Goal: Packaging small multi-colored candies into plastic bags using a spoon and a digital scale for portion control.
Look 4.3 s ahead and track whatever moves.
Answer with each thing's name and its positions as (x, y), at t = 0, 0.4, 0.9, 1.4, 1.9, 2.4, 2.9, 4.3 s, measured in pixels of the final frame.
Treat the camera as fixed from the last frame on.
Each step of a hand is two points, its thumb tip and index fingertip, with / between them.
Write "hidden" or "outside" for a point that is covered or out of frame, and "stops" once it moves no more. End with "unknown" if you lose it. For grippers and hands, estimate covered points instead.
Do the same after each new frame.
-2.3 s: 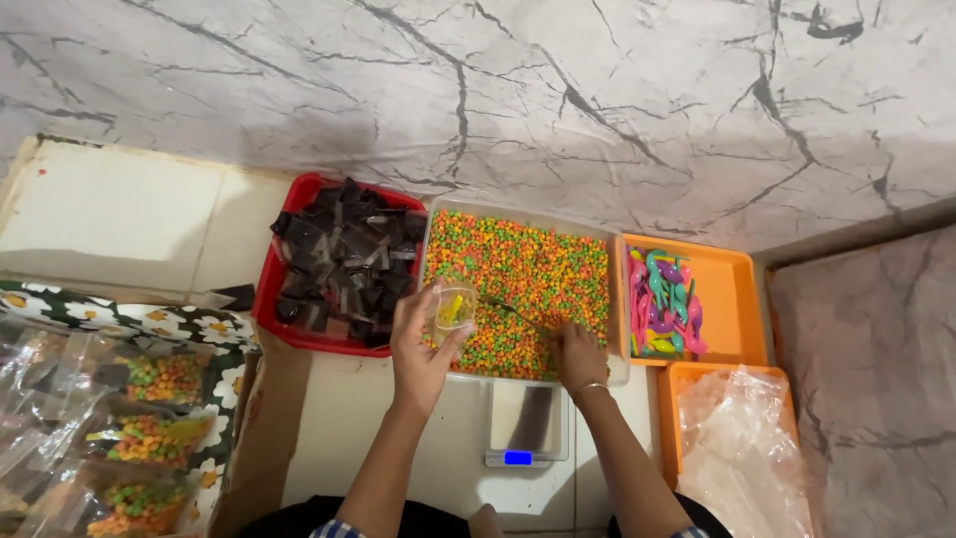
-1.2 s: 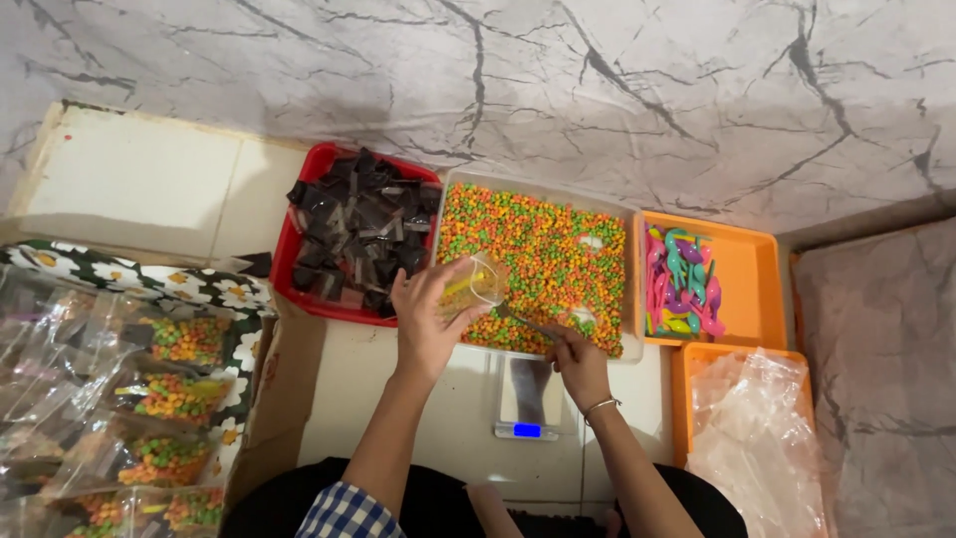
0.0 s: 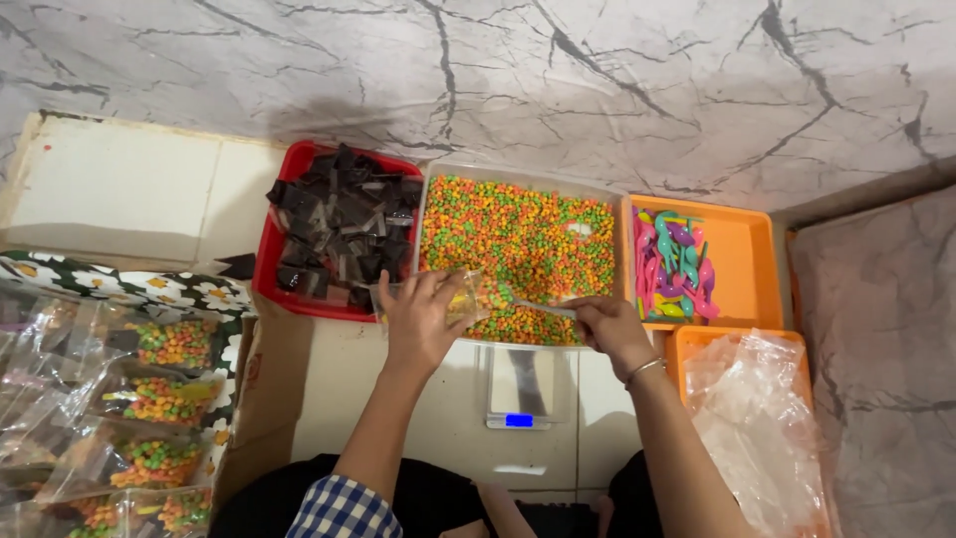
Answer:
clear plastic bag with candies and yellow spoon: (456, 300) (464, 297) (469, 294) (451, 280) (459, 286) (463, 293) (469, 298) (425, 266)
metal spoon: (541, 306) (522, 301) (522, 310) (563, 335) (507, 328) (562, 299) (517, 290) (505, 281)
left hand: (469, 323)/(462, 276) (478, 321)/(463, 271) (491, 315)/(463, 259) (466, 297)/(446, 258) (477, 304)/(459, 258) (476, 316)/(466, 267) (488, 318)/(468, 263) (458, 280)/(410, 233)
right hand: (581, 313)/(567, 305) (559, 310)/(543, 302) (556, 325)/(546, 317) (604, 345)/(592, 343) (531, 324)/(524, 324) (614, 298)/(602, 295) (550, 287)/(534, 284) (531, 282)/(516, 278)

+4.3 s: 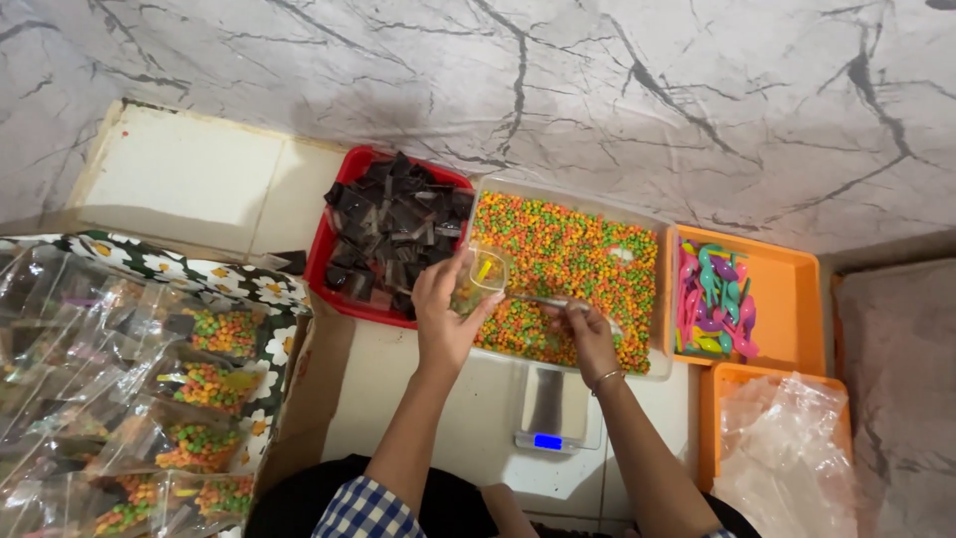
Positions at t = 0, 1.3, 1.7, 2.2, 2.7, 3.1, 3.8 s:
clear plastic bag with candies and yellow spoon: (476, 281) (512, 313) (510, 308) (491, 299) (495, 294) (508, 306) (513, 310)
metal spoon: (545, 300) (595, 306) (559, 300) (600, 314) (536, 338) (593, 325) (576, 307)
left hand: (507, 297)/(465, 248) (518, 338)/(515, 283) (534, 327)/(505, 263) (506, 308)/(487, 274) (517, 314)/(482, 264) (517, 326)/(512, 277) (530, 326)/(509, 273)
right hand: (572, 304)/(556, 298) (659, 307)/(640, 304) (597, 302)/(584, 297) (664, 339)/(648, 328) (560, 337)/(553, 337) (647, 332)/(635, 329) (629, 308)/(609, 305)

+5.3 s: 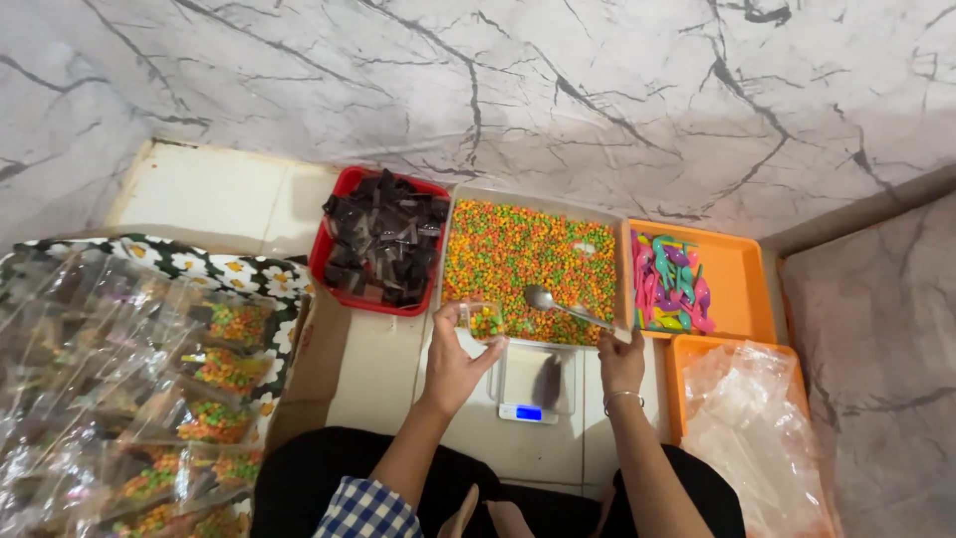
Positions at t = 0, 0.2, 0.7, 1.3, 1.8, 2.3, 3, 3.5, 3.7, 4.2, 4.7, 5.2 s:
clear plastic bag with candies and yellow spoon: (481, 323) (512, 352) (572, 410) (588, 456) (599, 468) (570, 449) (527, 371) (526, 371) (526, 371) (525, 368) (501, 403) (417, 358)
left hand: (514, 341)/(467, 301) (543, 371)/(488, 327) (541, 445)/(539, 437) (573, 485)/(564, 484) (565, 498)/(560, 498) (536, 420)/(524, 421) (491, 373)/(481, 374) (462, 368)/(457, 373) (469, 370)/(464, 372) (504, 372)/(495, 373) (505, 398)/(493, 400) (440, 380)/(397, 333)
right hand: (604, 340)/(639, 333) (536, 380)/(541, 352) (607, 429)/(606, 417) (621, 473)/(619, 466) (633, 474)/(631, 470) (643, 460)/(645, 431) (667, 470)/(658, 457) (664, 467)/(655, 454) (662, 466)/(653, 453) (657, 467)/(648, 455) (544, 419)/(509, 397) (458, 375)/(427, 348)

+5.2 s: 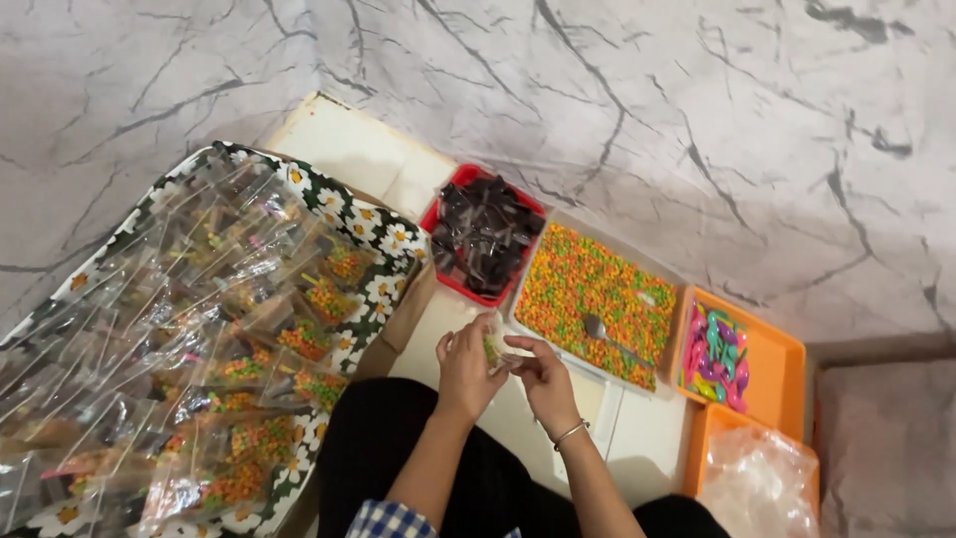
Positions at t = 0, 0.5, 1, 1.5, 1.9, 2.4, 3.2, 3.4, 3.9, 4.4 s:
clear plastic bag with candies and yellow spoon: (493, 347) (480, 325) (484, 326) (484, 326) (486, 326) (493, 338) (594, 473) outside outside outside
small dark chocolate sachet: hidden hidden (494, 245) (510, 247) (529, 248) (519, 297) (602, 469) outside outside outside
left hand: (509, 373)/(488, 318) (486, 339)/(469, 305) (488, 341)/(473, 303) (493, 342)/(476, 300) (496, 345)/(477, 299) (506, 358)/(487, 304) (609, 490)/(609, 424) outside/(694, 500) outside outside
right hand: (527, 374)/(509, 340) (512, 287)/(501, 257) (495, 261)/(489, 239) (523, 251)/(522, 243) (548, 247)/(545, 238) (533, 285)/(532, 278) (615, 467)/(630, 448) outside outside outside

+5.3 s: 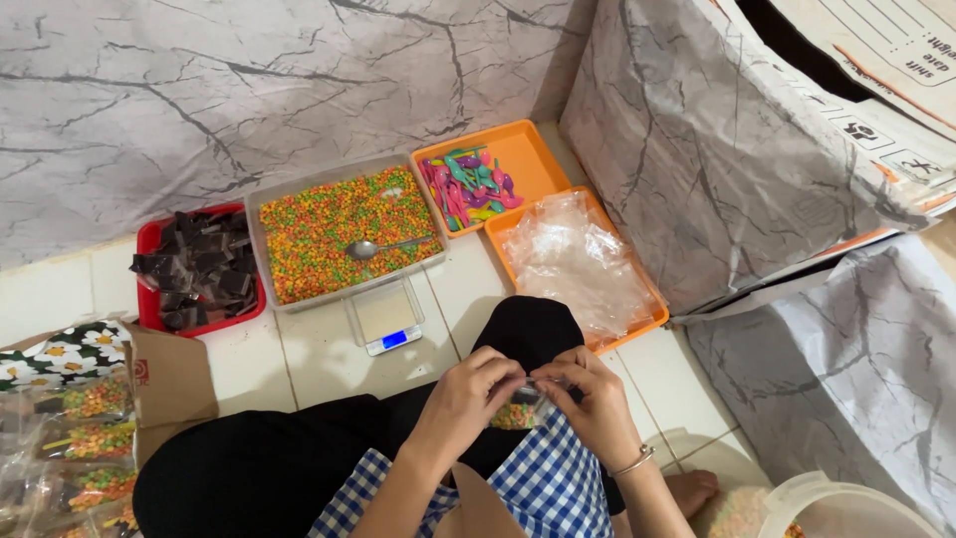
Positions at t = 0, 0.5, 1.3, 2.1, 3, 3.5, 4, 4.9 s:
clear plastic bag with candies and yellow spoon: (517, 407) (517, 407) (515, 406) (522, 401) (60, 472) (142, 429) hidden hidden
left hand: (518, 385)/(519, 378) (523, 383)/(520, 374) (522, 382)/(520, 372) (516, 373)/(520, 362) (10, 500)/(11, 498) (114, 445)/(96, 444) (225, 395)/(191, 381) (339, 415)/(334, 398)

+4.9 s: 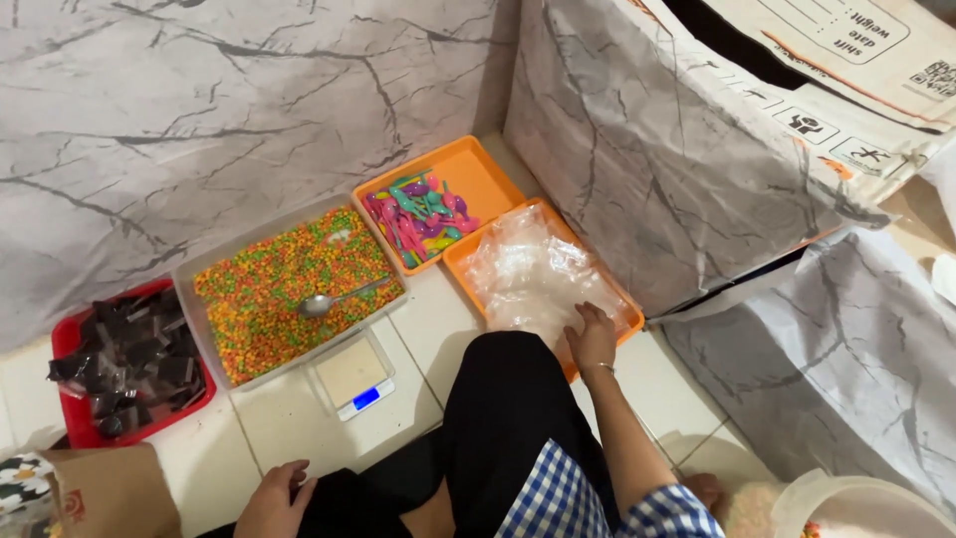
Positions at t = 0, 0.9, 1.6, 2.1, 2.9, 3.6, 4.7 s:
empty clear plastic bag: (545, 299) (541, 281) (464, 492) (446, 472) (474, 440) (482, 410) (431, 312)
left hand: (312, 485)/(304, 466) (306, 491)/(305, 471) outside/(448, 436) (477, 505)/(429, 445) (449, 490)/(424, 402) (436, 425)/(415, 359) (436, 333)/(418, 305)
right hand: (570, 331)/(577, 308) (590, 302)/(586, 297) (466, 453)/(471, 438) (468, 477)/(460, 466) (494, 455)/(478, 426) (518, 407)/(502, 391) (472, 275)/(471, 273)

